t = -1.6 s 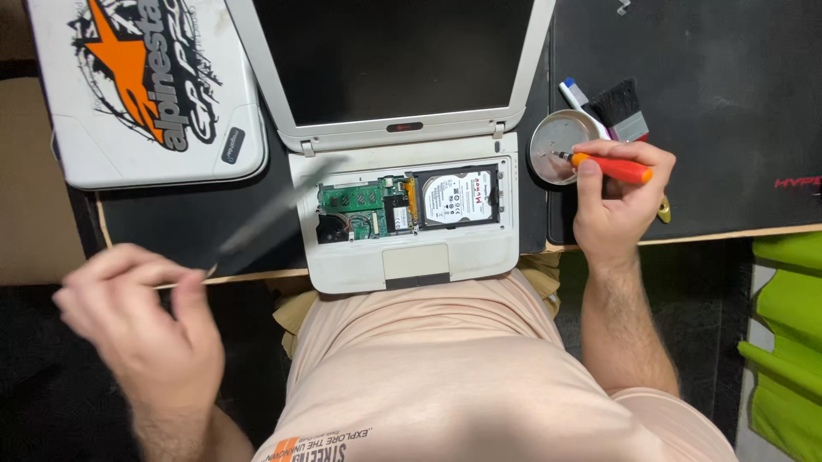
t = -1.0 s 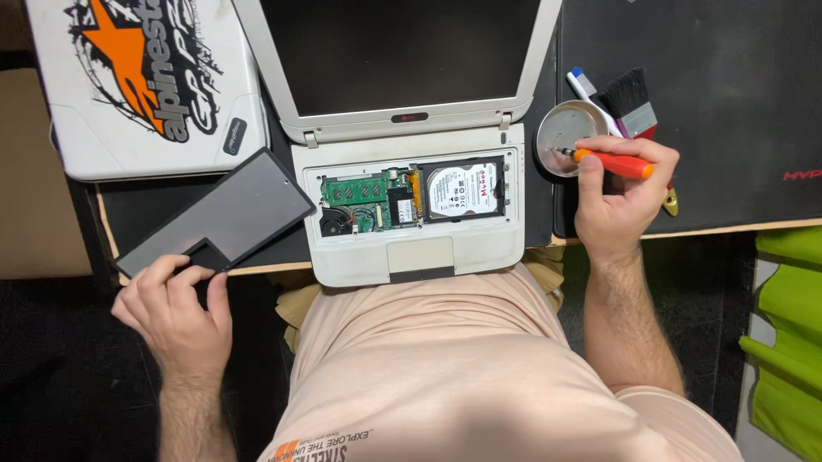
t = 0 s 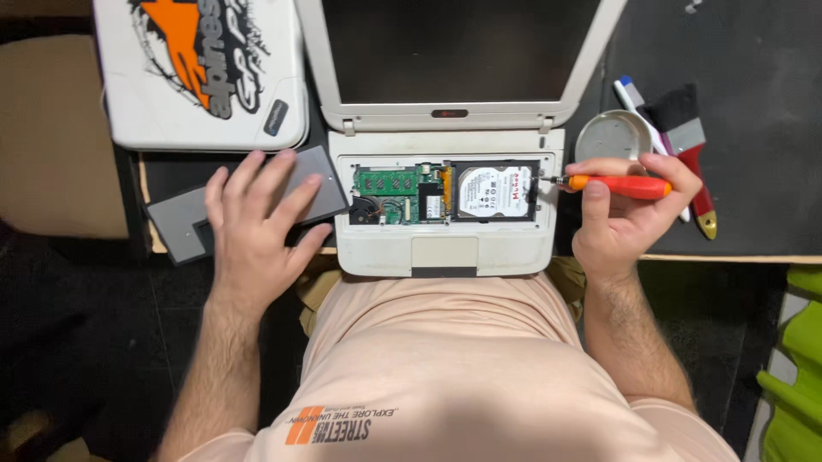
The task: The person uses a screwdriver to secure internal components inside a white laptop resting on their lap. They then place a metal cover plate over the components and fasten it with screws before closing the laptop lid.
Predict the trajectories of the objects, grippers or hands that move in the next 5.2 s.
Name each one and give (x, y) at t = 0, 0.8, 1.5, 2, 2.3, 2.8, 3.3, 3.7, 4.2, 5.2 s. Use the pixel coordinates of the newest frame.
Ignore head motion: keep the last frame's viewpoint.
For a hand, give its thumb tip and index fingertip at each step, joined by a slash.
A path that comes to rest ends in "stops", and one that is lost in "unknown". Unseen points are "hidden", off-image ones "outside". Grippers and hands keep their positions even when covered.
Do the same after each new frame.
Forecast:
gray metal cover plate: (247, 203) (199, 205) (203, 182) stops
red and orange screwdriver: (611, 185) (615, 191) (623, 175) (617, 179) (616, 181) (608, 181) (600, 175) (590, 176) (623, 162) (591, 157)
left hand: (330, 221)/(315, 178) (256, 224)/(276, 211) (516, 188)/(513, 167) (533, 171)/(527, 170) (535, 171)/(529, 172) (536, 169)/(522, 173) (534, 169)/(524, 173) (534, 170)/(524, 171) (535, 180)/(523, 173) (532, 180)/(519, 179)
right hand: (597, 176)/(642, 165) (603, 182)/(646, 174) (611, 171)/(667, 149) (601, 176)/(659, 156) (599, 178)/(653, 161) (582, 187)/(639, 157) (562, 183)/(659, 162) (559, 185)/(656, 164) (589, 167)/(692, 149) (568, 161)/(633, 140)

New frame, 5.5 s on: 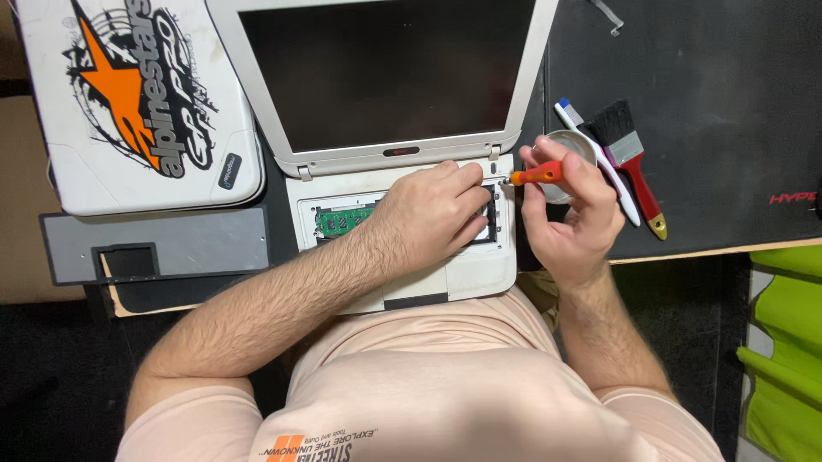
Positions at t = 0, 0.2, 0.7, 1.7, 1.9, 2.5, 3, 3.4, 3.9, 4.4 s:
red and orange screwdriver: (533, 175) (528, 178) (538, 177) (534, 180) (528, 183) (534, 178) (528, 189) (531, 179) (528, 180) (593, 190)
left hand: (485, 213)/(472, 206) (489, 213)/(484, 190) (531, 189)/(517, 177) (517, 188)/(515, 191) (519, 195)/(518, 186) (520, 189)/(518, 189) (516, 192)/(517, 194) (519, 186)/(515, 189) (516, 196)/(519, 180) (521, 195)/(518, 195)
right hand: (528, 177)/(564, 152) (514, 174)/(544, 162) (522, 169)/(557, 168) (519, 182)/(551, 182) (514, 181)/(545, 187) (521, 173)/(550, 183) (520, 187)/(543, 193) (523, 182)/(546, 178) (517, 182)/(543, 178) (608, 195)/(651, 184)

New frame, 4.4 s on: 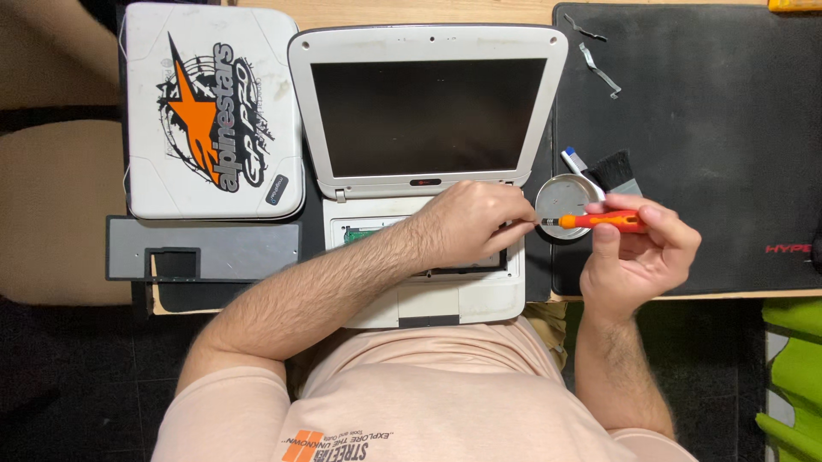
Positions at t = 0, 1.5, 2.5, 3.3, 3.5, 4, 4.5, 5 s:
red and orange screwdriver: (595, 221) (612, 203) (456, 234) (438, 268) (433, 267) (403, 272) (378, 280) (369, 281)
left hand: (530, 225)/(528, 225) (364, 277)/(332, 300) (413, 267)/(406, 255) (402, 259)/(399, 266) (402, 259)/(398, 268) (351, 288)/(350, 291) stops
right hand: (608, 225)/(645, 217) (597, 200)/(648, 193) (447, 241)/(483, 212) (428, 273)/(457, 266) (421, 277)/(451, 265) (400, 282)/(426, 259) (380, 283)/(380, 277) (372, 285)/(367, 281)

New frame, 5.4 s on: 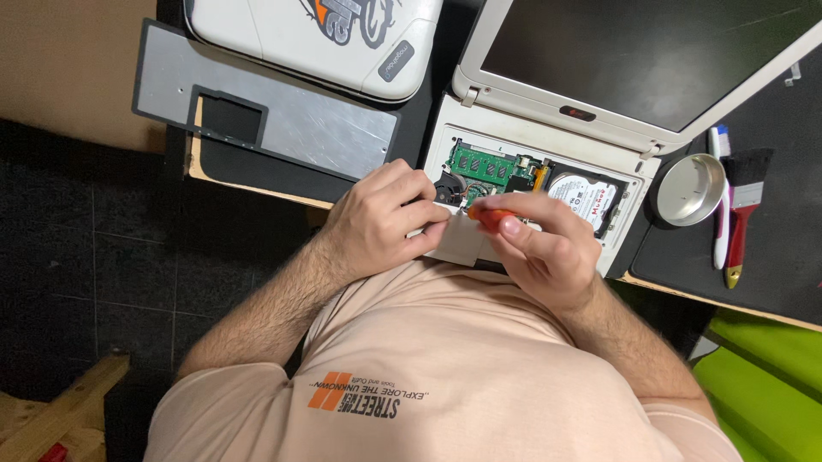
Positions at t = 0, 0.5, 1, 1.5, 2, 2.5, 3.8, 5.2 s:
red and orange screwdriver: (488, 217) (488, 214) (491, 219) (491, 221) (490, 223) (481, 224) (481, 227) (505, 178)
left hand: (443, 210)/(436, 221) (497, 228)/(479, 205) (508, 241)/(496, 211) (504, 231)/(496, 213) (507, 223)/(500, 210) (492, 220)/(485, 216) (500, 230)/(486, 218) (457, 196)/(419, 184)
right hand: (481, 220)/(496, 220) (483, 221)/(505, 219) (483, 230)/(503, 229) (483, 234)/(499, 229) (486, 247)/(498, 226) (489, 241)/(486, 238) (477, 237)/(490, 237) (495, 185)/(529, 158)

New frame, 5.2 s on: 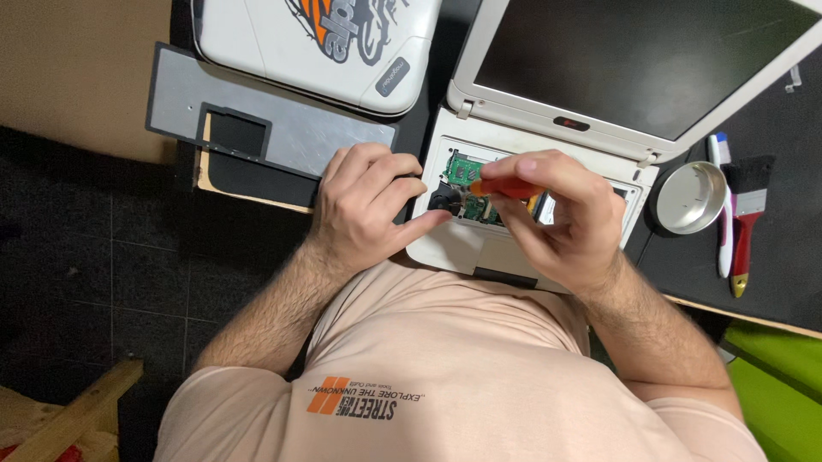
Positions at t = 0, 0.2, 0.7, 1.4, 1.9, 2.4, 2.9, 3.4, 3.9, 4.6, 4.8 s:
red and orange screwdriver: (498, 187) (479, 173) (480, 168) (489, 170) (487, 174) (485, 175) (488, 174) (476, 171) (470, 170) (467, 174) (465, 177)
left hand: (454, 205)/(417, 193) (454, 203)/(420, 188) (449, 197)/(419, 188) (433, 172)/(431, 184) (435, 172)/(431, 183) (436, 171)/(433, 180) (440, 173)/(433, 173) (442, 181)/(428, 176) stops
right hand: (490, 195)/(519, 168) (470, 179)/(490, 152) (470, 178)/(494, 149) (483, 178)/(518, 143) (481, 182)/(515, 153) (478, 183)/(512, 155) (479, 183)/(517, 158) (466, 180)/(494, 153) (463, 178)/(485, 150) (460, 177)/(483, 164) (455, 181)/(476, 170)

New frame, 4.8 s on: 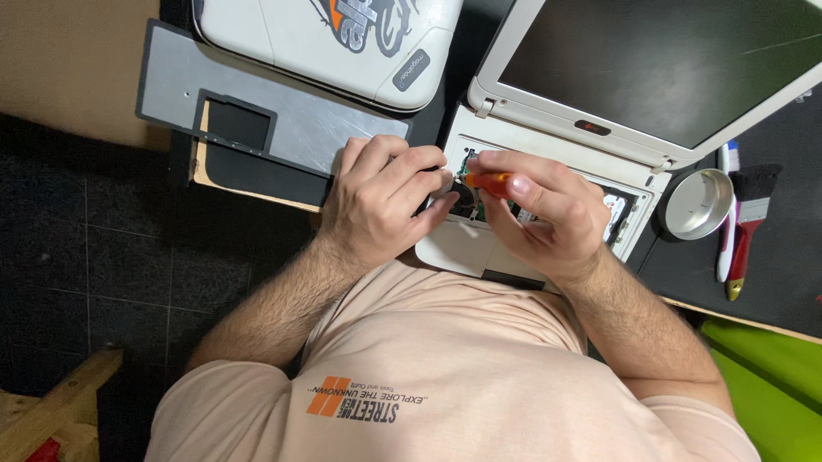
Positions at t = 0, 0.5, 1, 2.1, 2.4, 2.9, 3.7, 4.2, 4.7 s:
left hand: (460, 181)/(445, 181) (456, 180)/(445, 178) (457, 181)/(446, 179) (455, 182)/(444, 177) (456, 182)/(446, 178) (456, 182)/(446, 178) (484, 178)/(467, 187) (482, 183)/(466, 185) (491, 183)/(491, 158)
right hand: (475, 184)/(505, 178) (481, 187)/(512, 183) (483, 188)/(514, 184) (484, 188)/(515, 184) (487, 186)/(521, 185) (482, 188)/(513, 180) (474, 184)/(478, 180) (473, 193)/(481, 194) (472, 191)/(493, 192)

